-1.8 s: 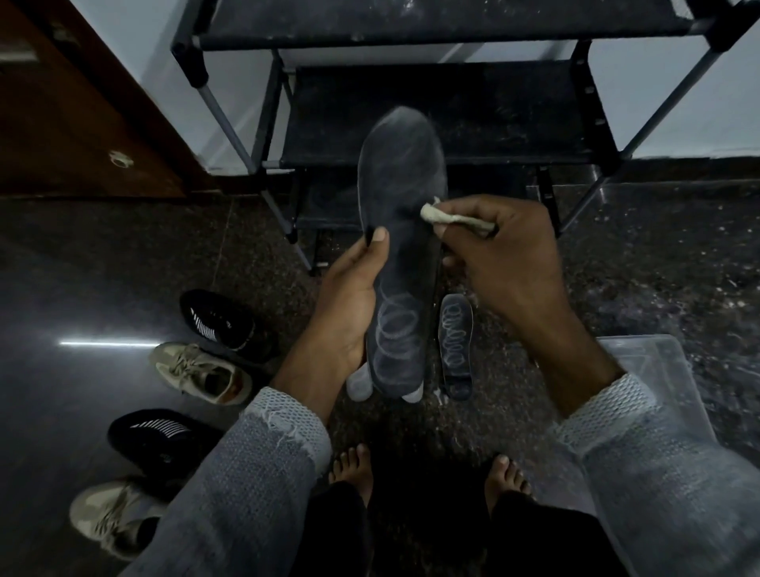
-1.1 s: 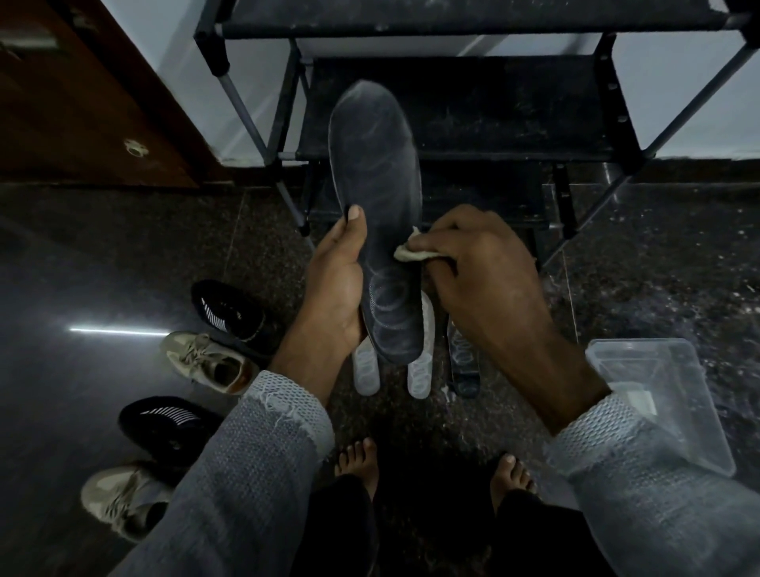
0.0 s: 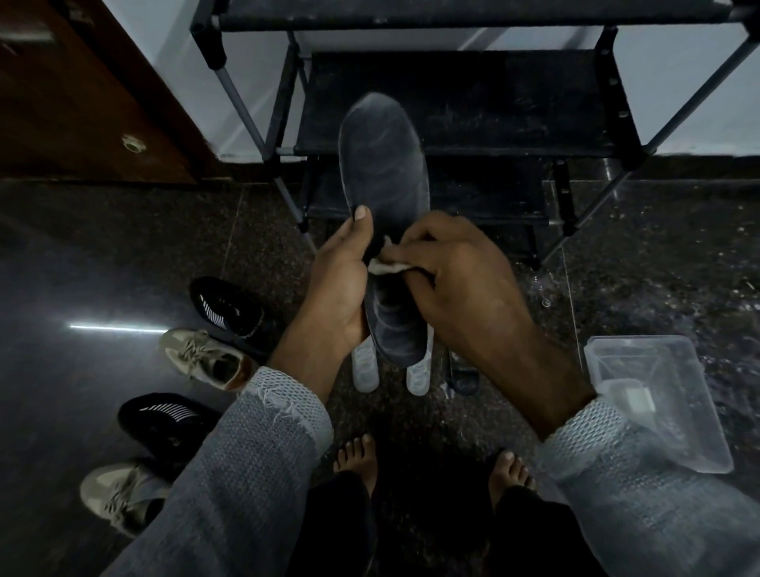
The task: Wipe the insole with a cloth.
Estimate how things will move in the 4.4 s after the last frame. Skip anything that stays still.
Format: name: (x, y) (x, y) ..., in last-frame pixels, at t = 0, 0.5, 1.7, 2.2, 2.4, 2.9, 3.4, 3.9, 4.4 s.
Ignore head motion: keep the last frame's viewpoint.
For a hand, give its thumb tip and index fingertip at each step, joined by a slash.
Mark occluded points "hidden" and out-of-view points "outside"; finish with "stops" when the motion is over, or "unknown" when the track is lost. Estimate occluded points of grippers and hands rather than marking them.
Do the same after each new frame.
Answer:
dark gray insole: (389, 226) (391, 228) (387, 228) (385, 224) (388, 224) (395, 193) (387, 194) (387, 193) (394, 196)
small folded white cloth: (387, 264) (387, 273) (385, 280) (427, 247) (428, 247) (435, 237) (396, 282) (406, 263) (419, 251)
left hand: (362, 212)/(394, 211) (366, 213)/(400, 214) (358, 212)/(391, 213) (358, 209)/(388, 208) (360, 210)/(392, 210) (375, 214)/(404, 214) (359, 211)/(390, 210) (362, 210)/(396, 215) (374, 214)/(408, 229)
right hand: (401, 261)/(381, 253) (401, 264)/(384, 263) (398, 271)/(379, 272) (417, 256)/(407, 239) (416, 256)/(408, 240) (431, 241)/(422, 227) (404, 275)/(384, 269) (411, 257)/(393, 252) (416, 243)/(407, 238)

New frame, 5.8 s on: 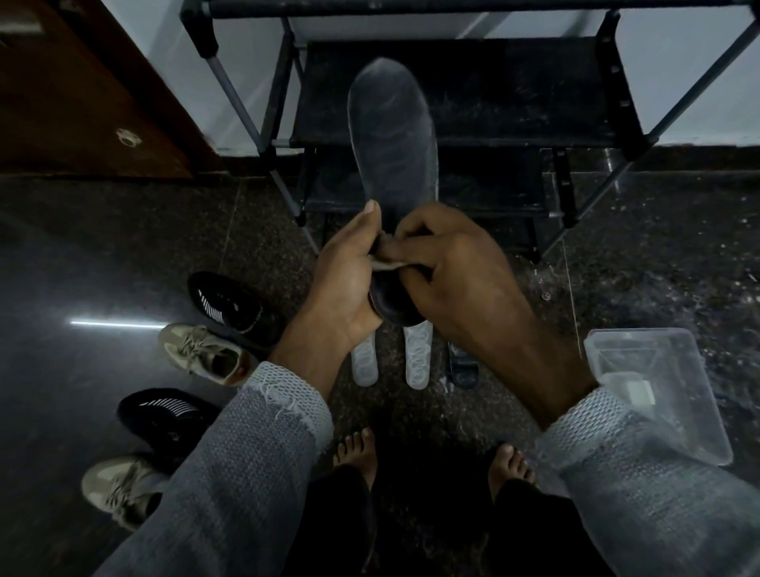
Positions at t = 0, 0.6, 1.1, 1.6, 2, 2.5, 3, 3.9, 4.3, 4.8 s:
dark gray insole: (398, 190) (392, 194) (396, 193) (403, 173) (386, 172) (382, 177) (383, 176) (386, 178) (390, 180) (390, 188)
small folded white cloth: (386, 263) (390, 272) (407, 252) (440, 224) (421, 246) (409, 270) (419, 255) (395, 287) (392, 285) (395, 271)
left hand: (373, 209)/(413, 211) (369, 208)/(410, 209) (371, 209)/(411, 209) (373, 205)/(414, 211) (354, 209)/(384, 209) (355, 207)/(389, 199) (357, 201)/(395, 196) (355, 202)/(393, 198) (360, 204)/(398, 199) (362, 203)/(400, 200)
right hand: (396, 256)/(378, 250) (398, 268)/(378, 263) (415, 247)/(395, 241) (433, 229)/(425, 215) (417, 246)/(405, 233) (411, 268)/(393, 261) (420, 257)/(402, 246) (401, 284)/(378, 279) (397, 284)/(373, 280) (403, 263)/(381, 259)

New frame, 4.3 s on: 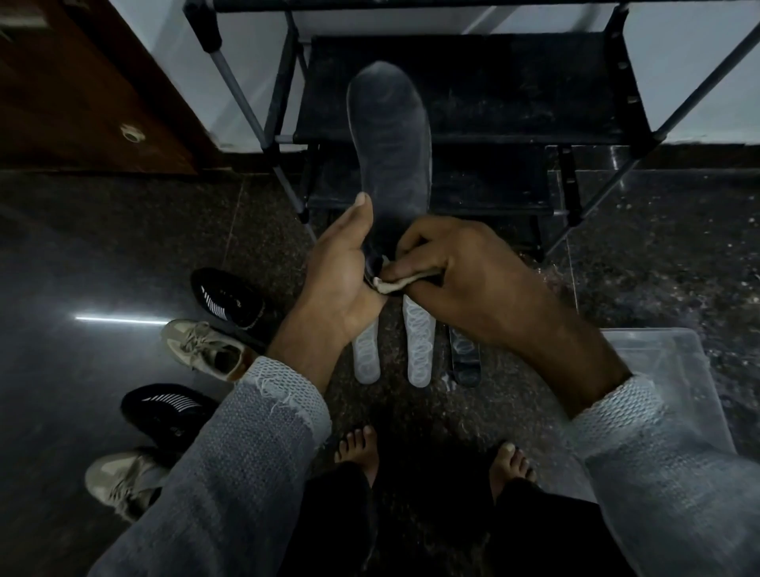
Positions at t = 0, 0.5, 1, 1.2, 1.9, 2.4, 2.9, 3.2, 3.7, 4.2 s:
dark gray insole: (394, 176) (394, 184) (407, 176) (403, 185) (410, 183) (410, 186) (419, 184) (446, 184) (442, 186) (432, 183)
small folded white cloth: (395, 282) (398, 268) (404, 241) (385, 274) (403, 250) (411, 246) (430, 226) (441, 209) (433, 217) (479, 197)
left hand: (364, 200)/(402, 195) (366, 199)/(404, 197) (374, 200)/(420, 199) (373, 199)/(414, 203) (377, 205)/(421, 203) (378, 205)/(422, 200) (390, 211)/(421, 201) (410, 221)/(433, 206) (409, 220)/(439, 209) (401, 215)/(421, 196)
right hand: (400, 281)/(377, 276) (407, 260)/(384, 256) (418, 238)/(399, 227) (397, 267)/(371, 263) (414, 244)/(391, 240) (421, 240)/(400, 232) (434, 227)/(415, 213) (443, 210)/(430, 190) (443, 214)/(423, 201) (470, 206)/(464, 180)

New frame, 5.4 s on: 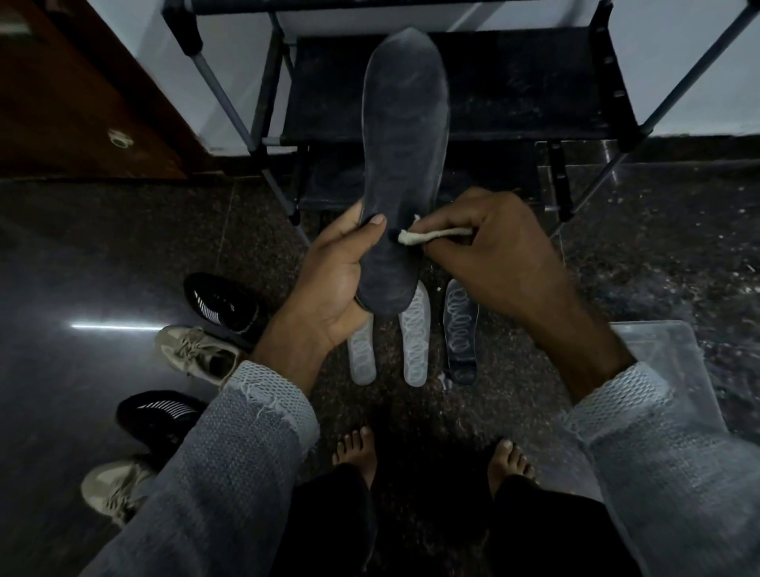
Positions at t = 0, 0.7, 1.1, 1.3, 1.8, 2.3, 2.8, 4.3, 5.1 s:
dark gray insole: (400, 173) (399, 185) (437, 191) (462, 187) (522, 224) (557, 287) (531, 323) (509, 345) (509, 345)
small folded white cloth: (425, 236) (474, 199) (487, 214) (511, 211) (565, 233) (589, 295) (555, 331) (521, 358) (507, 350)
left hand: (383, 221)/(398, 195) (388, 221)/(401, 197) (420, 229)/(436, 205) (445, 232)/(465, 206) (490, 254)/(493, 247) (534, 309)/(536, 313) (514, 345)/(513, 346) (455, 352)/(443, 354) (458, 344)/(454, 347)
right hand: (423, 237)/(407, 223) (465, 201)/(460, 190) (466, 200)/(465, 209) (489, 203)/(490, 206) (543, 231)/(541, 231) (572, 293)/(573, 300) (544, 329)/(545, 337) (516, 356)/(514, 362) (502, 347)/(501, 359)

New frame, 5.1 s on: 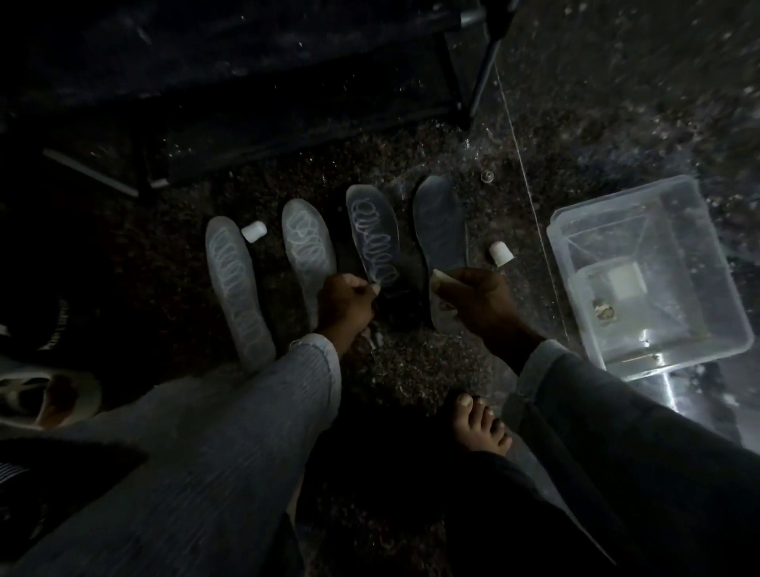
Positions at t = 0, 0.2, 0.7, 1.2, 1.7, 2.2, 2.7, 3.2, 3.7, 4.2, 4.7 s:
black insole with white scribbles: (381, 259) (363, 217) hidden hidden hidden hidden hidden hidden hidden hidden hidden
small folded white cloth: (443, 280) (428, 217) hidden hidden hidden hidden hidden hidden hidden hidden hidden
left hand: (378, 285)/(371, 290) (352, 250)/(342, 255) unknown
right hand: (435, 277)/(438, 294) (419, 215)/(428, 243) unknown

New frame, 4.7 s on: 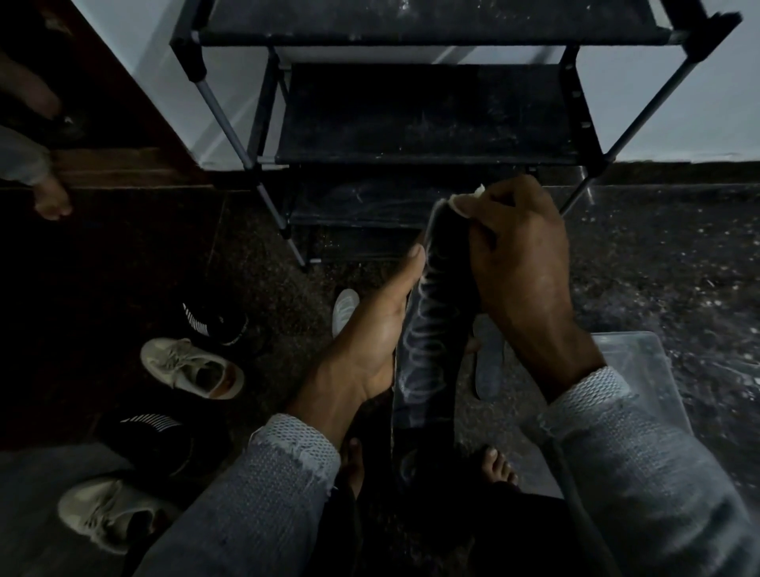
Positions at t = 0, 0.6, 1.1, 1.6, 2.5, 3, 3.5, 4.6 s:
black insole with white scribbles: (432, 337) (423, 338) (425, 337) (411, 331) (406, 325) (395, 321) (397, 320) (409, 323)
small folded white cloth: (464, 200) (433, 202) (456, 199) (440, 211) (425, 221) (399, 231) (406, 231) (429, 216)
left hand: (421, 250)/(460, 249) (418, 250)/(452, 250) (421, 251)/(449, 259) (405, 243)/(444, 258) (388, 238)/(436, 250) (376, 236)/(430, 247) (375, 235)/(428, 247) (392, 240)/(441, 250)
right hand: (465, 210)/(459, 197) (439, 221)/(426, 200) (461, 221)/(448, 197) (442, 232)/(433, 209) (422, 243)/(416, 222) (394, 261)/(391, 244) (409, 256)/(401, 237) (433, 233)/(426, 216)

